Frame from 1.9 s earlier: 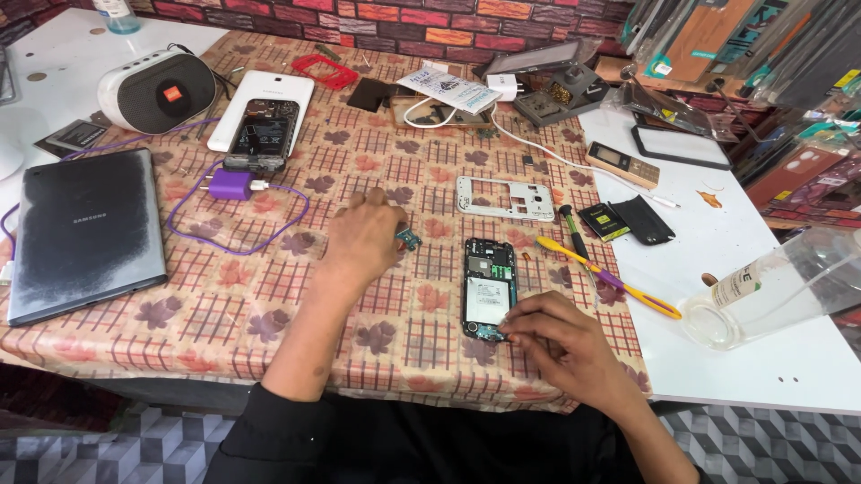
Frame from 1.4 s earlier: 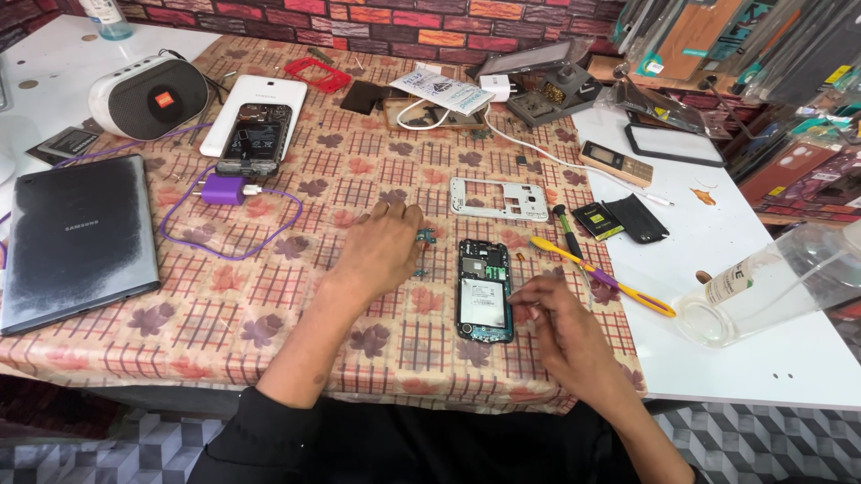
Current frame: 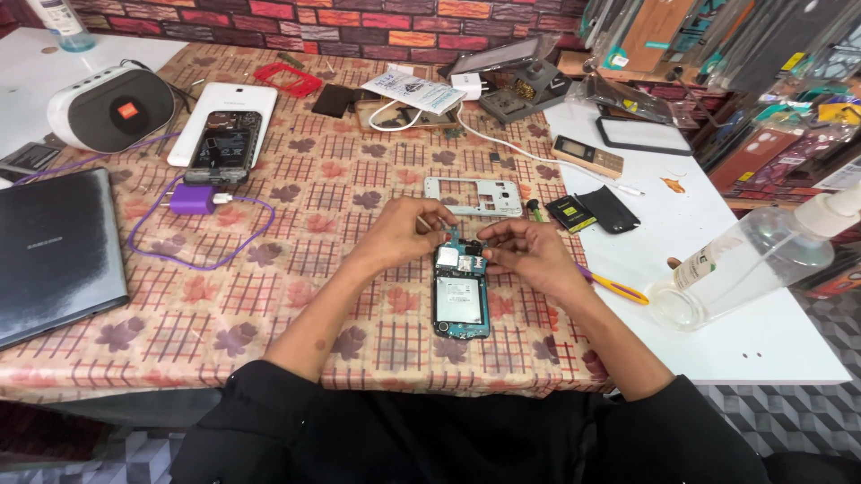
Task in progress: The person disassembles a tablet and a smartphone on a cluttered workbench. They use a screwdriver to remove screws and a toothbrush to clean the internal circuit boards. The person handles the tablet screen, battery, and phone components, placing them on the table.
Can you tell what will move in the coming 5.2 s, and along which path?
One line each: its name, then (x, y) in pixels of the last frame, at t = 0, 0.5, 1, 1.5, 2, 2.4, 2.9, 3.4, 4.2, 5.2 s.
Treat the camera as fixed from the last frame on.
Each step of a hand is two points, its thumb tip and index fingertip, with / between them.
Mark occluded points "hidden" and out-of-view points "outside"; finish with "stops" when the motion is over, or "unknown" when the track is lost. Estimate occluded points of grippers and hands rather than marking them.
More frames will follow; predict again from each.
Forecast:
black and green screwdriver: (537, 214) (537, 214) (537, 214) (537, 214) (537, 214) (537, 214) (539, 216) (571, 180) (512, 219) (528, 214)
left hand: (445, 238)/(454, 225) (436, 246)/(437, 236) (436, 251)/(436, 240) (443, 269)/(441, 232) (444, 277)/(445, 248) (443, 252)/(440, 231) (435, 228)/(433, 223) (446, 278)/(445, 244) (408, 234)/(429, 207) (419, 220)/(409, 205)
right hand: (488, 255)/(479, 237) (481, 256)/(471, 242) (479, 260)/(469, 245) (491, 246)/(478, 235) (539, 214)/(534, 199) (530, 233)/(531, 223) (537, 230)/(554, 227) (569, 181)/(618, 134) (506, 223)/(498, 207) (516, 215)/(511, 191)

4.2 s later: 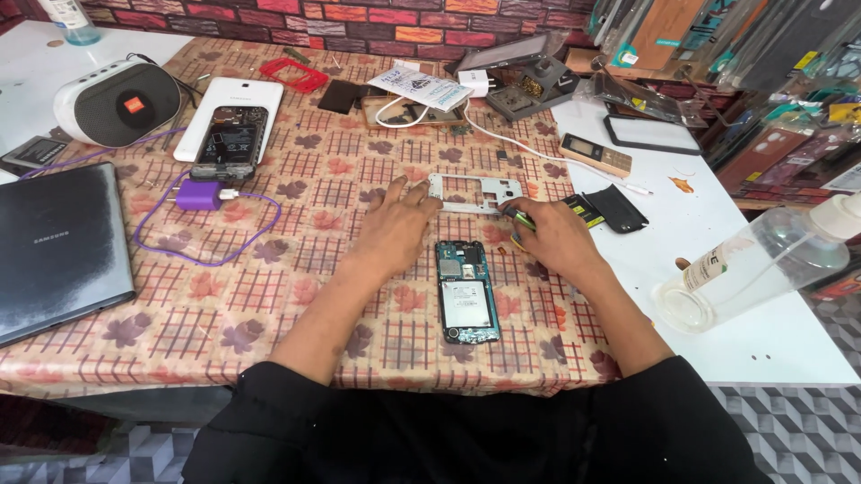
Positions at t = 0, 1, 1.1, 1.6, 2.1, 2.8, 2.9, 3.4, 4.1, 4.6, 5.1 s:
white phone midframe: (475, 194) (462, 197) (448, 188) (430, 197) stops
black and green screwdriver: (521, 218) (538, 212) (558, 197) (552, 214) stops
yellow and purple toothbrush: (519, 245) (519, 245) (519, 245) (519, 245) (562, 258) (514, 279) (515, 254) (514, 256) (514, 246) (511, 257) (518, 254)
left hand: (414, 232)/(435, 205) (424, 218)/(415, 202) (421, 222)/(405, 197) (449, 276)/(449, 242) (445, 284)/(449, 245) (444, 291)/(455, 218) (445, 288)/(456, 214) (440, 288)/(455, 213) (441, 289)/(457, 212) (441, 289)/(457, 213) (422, 257)/(453, 224)
right hand: (512, 221)/(505, 205) (523, 213)/(518, 189) (538, 207)/(538, 174) (552, 248)/(556, 239) (544, 251)/(538, 245) (509, 293)/(498, 266) (511, 274)/(501, 249) (505, 260)/(490, 252) (503, 253)/(489, 245) (502, 257)/(488, 249) (509, 260)/(495, 253)

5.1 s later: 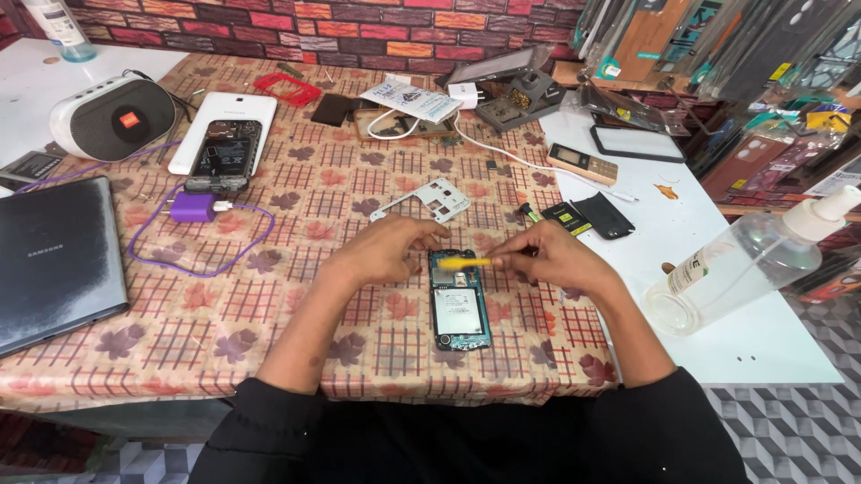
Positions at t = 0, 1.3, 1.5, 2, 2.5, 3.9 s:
yellow and purple toothbrush: (509, 261) (539, 309) (513, 314) (509, 312) (504, 307) (539, 240)
left hand: (414, 266)/(445, 233) (437, 281)/(441, 257) (438, 280)/(441, 257) (434, 337)/(459, 305) (434, 351)/(474, 318) (414, 247)/(405, 218)
right hand: (500, 267)/(487, 260) (539, 314)/(525, 310) (516, 318)/(498, 314) (509, 316)/(495, 314) (510, 312)/(496, 310) (491, 344)/(476, 320)

